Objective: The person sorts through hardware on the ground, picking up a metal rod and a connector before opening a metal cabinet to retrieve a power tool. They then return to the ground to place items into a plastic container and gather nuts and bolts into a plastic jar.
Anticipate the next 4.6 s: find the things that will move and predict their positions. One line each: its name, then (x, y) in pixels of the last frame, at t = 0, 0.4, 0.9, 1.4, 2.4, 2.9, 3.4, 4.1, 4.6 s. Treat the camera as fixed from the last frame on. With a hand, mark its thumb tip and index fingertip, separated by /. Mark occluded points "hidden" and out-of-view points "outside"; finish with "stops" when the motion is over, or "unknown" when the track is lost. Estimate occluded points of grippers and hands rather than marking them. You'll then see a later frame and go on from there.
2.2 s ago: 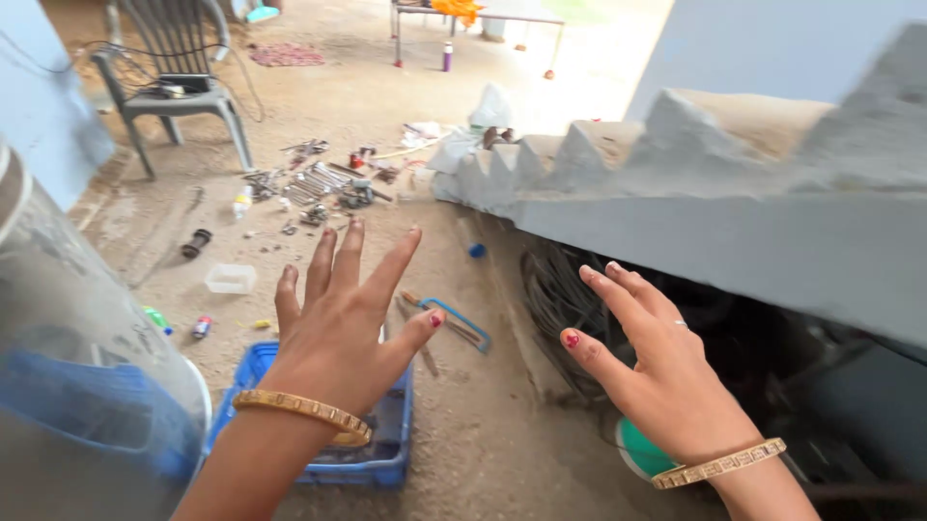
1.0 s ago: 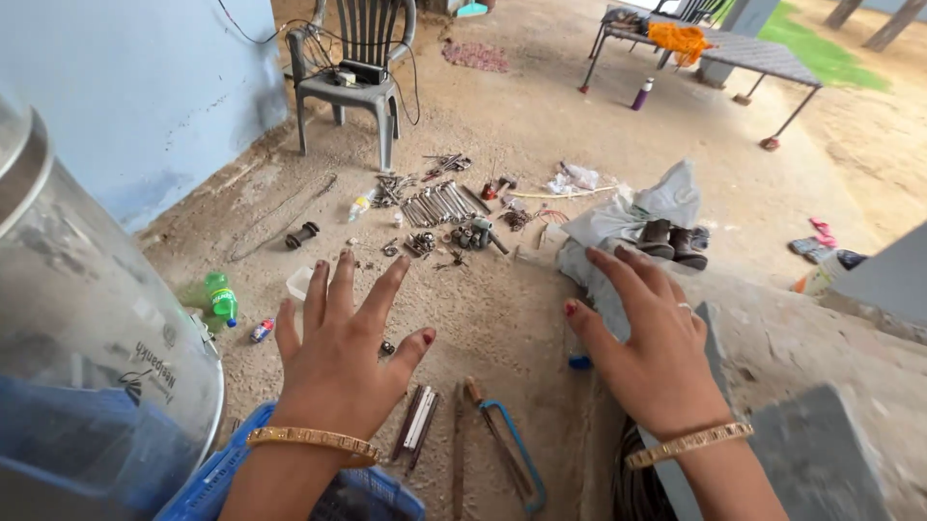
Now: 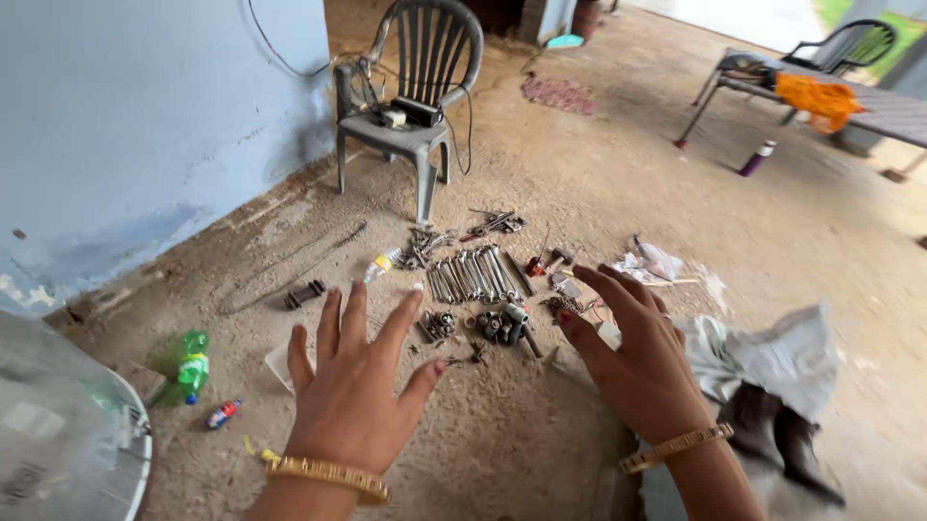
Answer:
left hand: (438, 365)/(416, 284) (532, 234)/(503, 186) (509, 170)/(488, 136) (515, 147)/(492, 121) (464, 208)/(415, 193) (476, 250)/(426, 239) (501, 181)/(463, 157) (549, 151)/(549, 113) (598, 172)/(616, 142)
right hand: (567, 314)/(582, 263) (635, 195)/(636, 165) (607, 134)/(604, 110) (567, 125)/(564, 107) (523, 141)/(495, 127) (505, 171)/(479, 161) (534, 134)/(509, 114) (621, 120)/(622, 92) (660, 175)/(678, 154)

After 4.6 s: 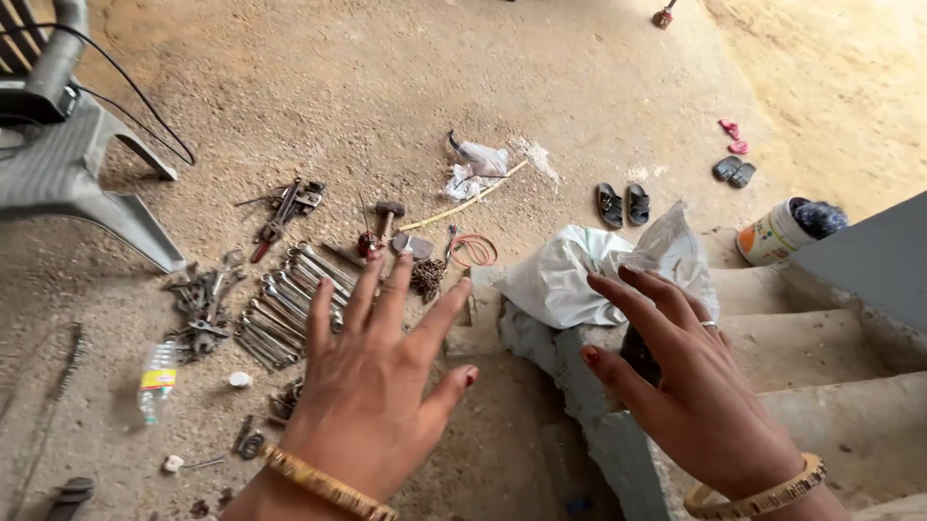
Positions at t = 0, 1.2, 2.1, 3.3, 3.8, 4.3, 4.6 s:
clear plastic jar: (562, 460) (562, 460) (562, 460) (562, 460) (562, 460) (528, 451) (446, 395)
blue jar lid: (578, 507) (578, 507) (578, 507) (578, 507) (543, 484) (505, 460) (481, 444)
left hand: (466, 365)/(463, 268) (239, 365)/(227, 286) (261, 386)/(264, 304) (531, 463)/(543, 433) (526, 464)/(526, 451) (490, 464)/(499, 438) (448, 429)/(473, 392)
right hand: (589, 351)/(590, 272) (473, 365)/(480, 292) (469, 396)/(470, 336) (564, 500)/(577, 473) (556, 495)/(574, 469) (525, 482)/(555, 451) (463, 430)/(474, 382)

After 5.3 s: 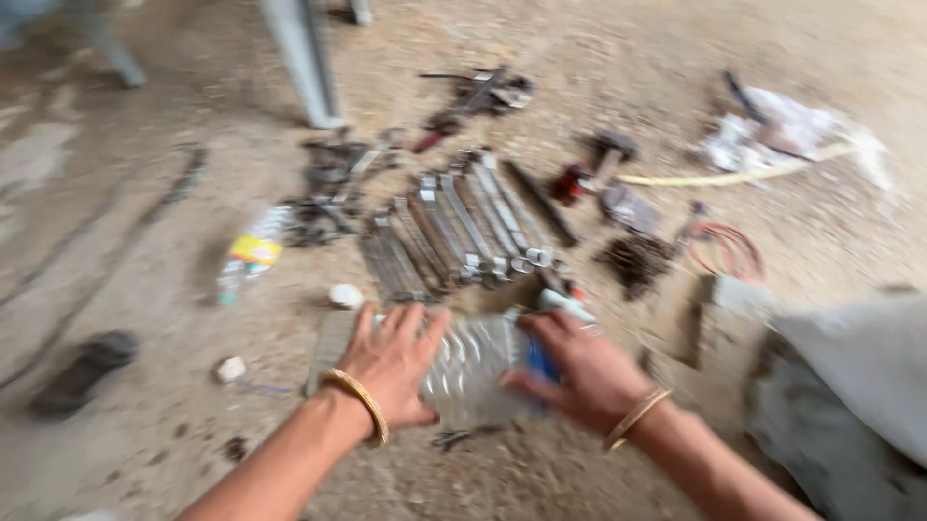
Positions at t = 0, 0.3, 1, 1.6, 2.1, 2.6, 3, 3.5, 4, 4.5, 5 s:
clear plastic jar: (432, 368) (247, 316) (308, 329) (332, 375) (301, 433) (334, 447) (324, 442) (323, 455) (280, 487) (264, 470) (269, 465)
blue jar lid: (539, 365) (370, 281) (337, 283) (351, 338) (324, 396) (348, 395) (337, 415) (356, 399) (398, 293) (388, 308) (390, 313)
left hand: (428, 422)/(440, 310) (278, 380)/(251, 257) (347, 412)/(284, 329) (358, 409)/(283, 377) (320, 449)/(230, 414) (356, 445)/(275, 408) (357, 449)/(275, 419) (344, 479)/(263, 439) (332, 465)/(241, 470) (316, 451)/(227, 467) (330, 457)/(259, 474)
right hand: (506, 395)/(517, 312) (366, 247)/(395, 258) (383, 318)/(319, 286) (360, 349)/(335, 316) (358, 405)/(316, 409) (377, 413)/(314, 414) (361, 446)/(310, 412) (392, 418)/(341, 439) (412, 326)/(371, 295) (412, 329)/(365, 316) (408, 327)/(388, 318)

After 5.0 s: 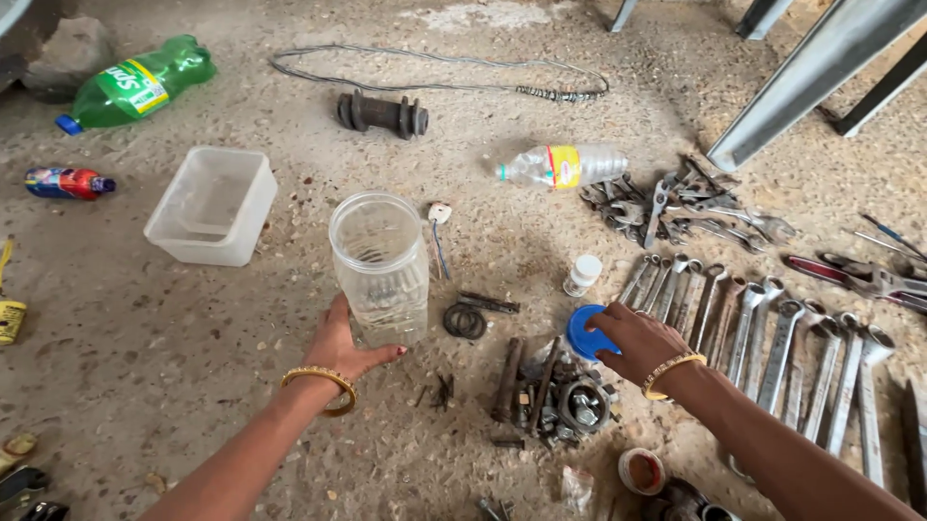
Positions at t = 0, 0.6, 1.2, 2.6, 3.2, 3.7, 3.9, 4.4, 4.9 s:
clear plastic jar: (381, 272) (413, 267) stops
round metal ring fitting: (582, 407) (587, 387) (488, 287) hidden hidden hidden hidden hidden hidden
thick rusty metal rod: (508, 379) (508, 379) (508, 379) (508, 379) (510, 369) (511, 361) (513, 359) (514, 361) (388, 177)
long thin rusty bolt: (543, 384) (543, 384) (543, 384) (543, 384) (543, 384) (544, 385) (537, 394) (570, 283) (468, 171)
left hand: (401, 354)/(355, 288) (451, 381)/(446, 379) (480, 263)/(477, 251) (431, 231)/(430, 185) (525, 393)/(519, 376) (516, 396)/(493, 361) (518, 401)/(492, 380) (510, 339)/(501, 344) (403, 164)/(399, 139)
right hand: (598, 359)/(591, 329) (598, 377)/(582, 367) (509, 280)/(501, 263) (516, 246)/(505, 230) (573, 413)/(580, 375) (565, 368)/(551, 335) (560, 359)/(550, 347) (607, 263)/(600, 257) (518, 139)/(512, 122)

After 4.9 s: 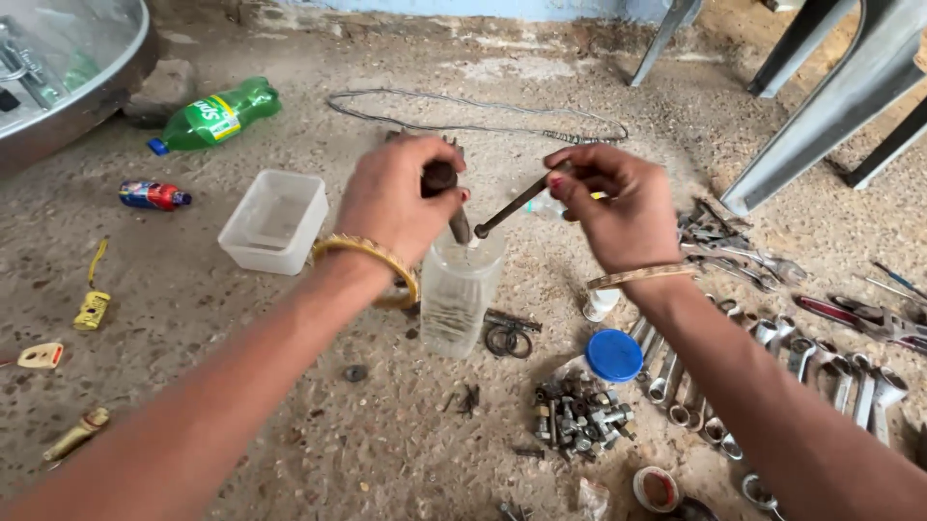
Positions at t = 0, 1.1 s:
long thin rusty bolt: (516, 204) (479, 265)
left hand: (462, 196)/(461, 176) (468, 283)/(471, 270)
right hand: (557, 181)/(553, 167) (485, 264)/(489, 258)

